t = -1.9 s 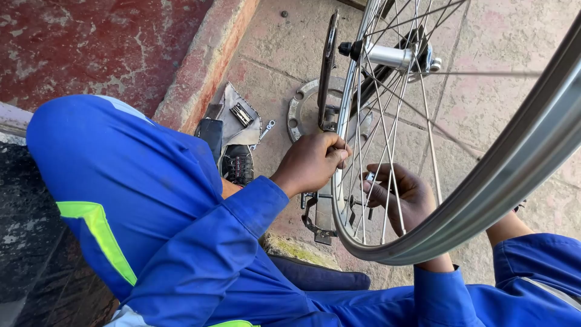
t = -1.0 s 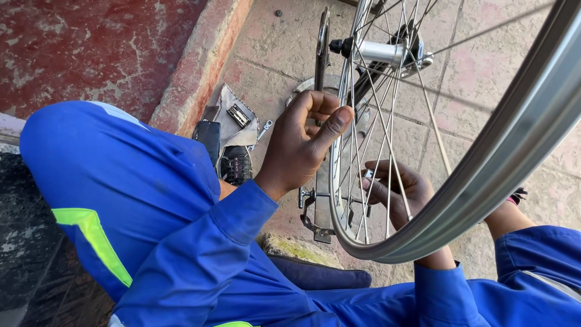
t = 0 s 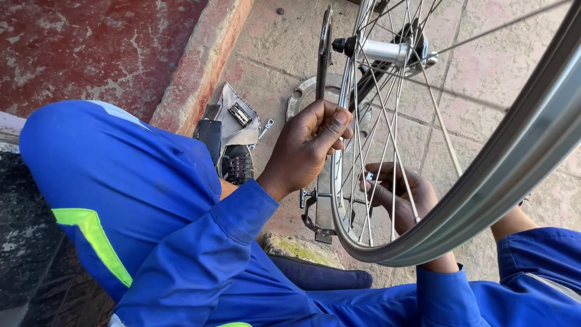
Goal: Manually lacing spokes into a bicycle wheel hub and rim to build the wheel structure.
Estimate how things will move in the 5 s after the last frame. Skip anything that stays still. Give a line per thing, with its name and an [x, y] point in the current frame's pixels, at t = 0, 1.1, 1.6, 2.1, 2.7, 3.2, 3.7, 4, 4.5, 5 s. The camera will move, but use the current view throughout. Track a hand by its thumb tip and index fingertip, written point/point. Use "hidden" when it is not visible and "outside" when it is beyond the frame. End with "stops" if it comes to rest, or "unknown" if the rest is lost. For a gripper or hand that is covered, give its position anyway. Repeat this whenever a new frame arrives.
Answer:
small round metal spoke wrench: [368, 177] [367, 179] [367, 179] [366, 180] [354, 189] [349, 195] [350, 197] [352, 197] [349, 199] [347, 201]
left hand: [344, 116]/[349, 122] [357, 156]/[358, 165] [349, 155]/[349, 162] [339, 153]/[342, 148] [349, 156]/[349, 164] stops
right hand: [362, 184]/[371, 168] [361, 184]/[368, 172] [361, 183]/[368, 173] [359, 185]/[366, 172] [351, 199]/[355, 183] [345, 203]/[346, 187] [344, 210]/[348, 193] [349, 211]/[349, 190] [351, 209]/[345, 188] [351, 210]/[344, 189]

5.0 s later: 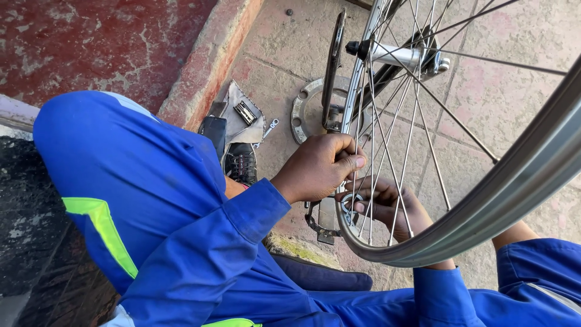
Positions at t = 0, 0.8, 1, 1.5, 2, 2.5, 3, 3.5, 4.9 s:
small round metal spoke wrench: [352, 202] [371, 182] [370, 183] [356, 192] [351, 203] [347, 207] hidden hidden hidden
left hand: [358, 158]/[356, 167] [348, 154]/[353, 154] [346, 154]/[350, 149] [361, 165]/[367, 166] [365, 166]/[366, 168] [366, 167]/[364, 170] [364, 167]/[363, 173] [366, 171]/[357, 179] [364, 171]/[362, 177]
right hand: [356, 211]/[349, 190] [370, 184]/[376, 169] [371, 185]/[376, 170] [357, 197]/[361, 183] [355, 209]/[357, 195] [349, 214]/[357, 199] [354, 215]/[359, 207] [360, 213]/[359, 214] [366, 219]/[364, 204]

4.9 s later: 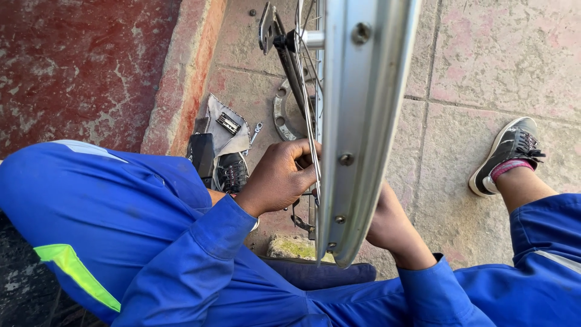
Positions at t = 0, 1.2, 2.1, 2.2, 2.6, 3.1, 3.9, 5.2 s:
silver spoked bicycle wheel: [340, 40] [331, 42] [326, 42] [324, 41] [325, 40] [328, 40] stops
left hand: [324, 163]/[326, 169] [327, 161]/[328, 162] [302, 130]/[316, 157] [289, 130]/[312, 159] [285, 123]/[298, 148] [294, 157]/[296, 154] [306, 199]/[301, 203] [306, 194]/[301, 198]
right hand: [345, 209]/[340, 195] [337, 201]/[335, 190] [355, 186]/[357, 177] [356, 186]/[360, 177] [359, 188]/[364, 181] [360, 186]/[365, 176] [372, 171]/[372, 165] [377, 173]/[374, 166]

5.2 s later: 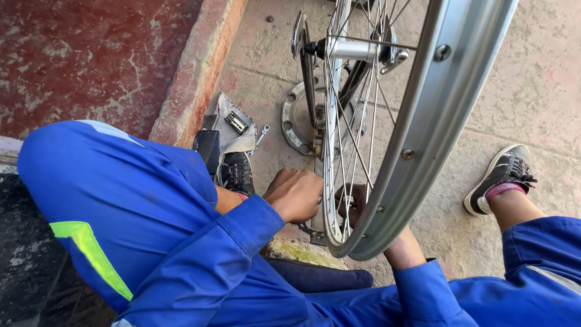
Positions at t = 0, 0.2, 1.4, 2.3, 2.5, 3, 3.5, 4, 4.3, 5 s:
left hand: [313, 198]/[307, 202] [313, 198]/[308, 202] [296, 185]/[295, 191] [318, 121]/[306, 152] [316, 123]/[310, 154] [327, 134]/[328, 151] [326, 132]/[333, 161] [321, 127]/[329, 148] [323, 131]/[327, 150] [319, 128]/[321, 133]
right hand: [378, 185]/[375, 178] [378, 187]/[372, 175] [381, 203]/[371, 187] [400, 172]/[413, 186] [396, 174]/[414, 176] [353, 164]/[359, 168] [374, 155]/[378, 164] [367, 162]/[373, 168] [364, 162]/[373, 171] [369, 160]/[375, 167]

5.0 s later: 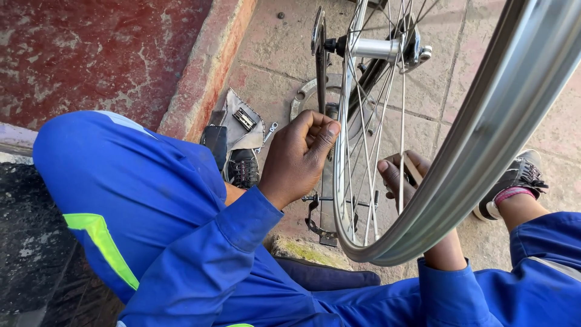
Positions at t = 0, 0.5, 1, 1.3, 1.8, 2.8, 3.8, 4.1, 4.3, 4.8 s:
left hand: [333, 125]/[333, 130] [329, 133]/[329, 135] [300, 203]/[308, 179] [299, 201]/[304, 182] [303, 182]/[305, 183] [339, 134]/[348, 146] [327, 132]/[331, 137] [326, 132]/[330, 136] [326, 131]/[330, 129] [336, 138]/[341, 140]
right hand: [380, 159]/[386, 167] [381, 159]/[388, 167] [379, 165]/[383, 173] [380, 165]/[384, 172] [374, 168]/[379, 174] [374, 167]/[379, 175] [371, 172]/[374, 178] stops

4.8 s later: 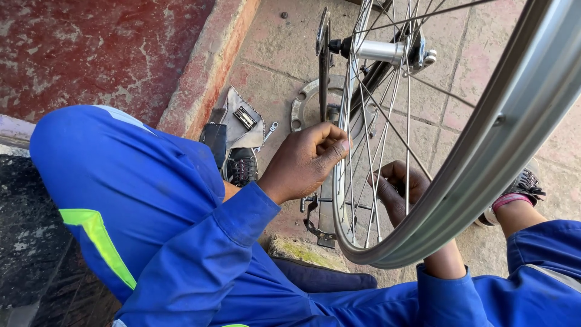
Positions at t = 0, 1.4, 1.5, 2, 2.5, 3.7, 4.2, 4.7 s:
left hand: [342, 140]/[347, 141] [340, 135]/[341, 123] [340, 135]/[342, 123] [337, 131]/[340, 124] [335, 132]/[337, 129] [337, 132]/[344, 150] [333, 126]/[343, 144] [336, 124]/[340, 142]
right hand: [371, 176]/[374, 180] [369, 180]/[373, 189] [373, 179]/[374, 186] [372, 179]/[377, 188] [375, 176]/[377, 182] [388, 170]/[391, 184] [392, 199]/[393, 206] [387, 221]/[389, 225]

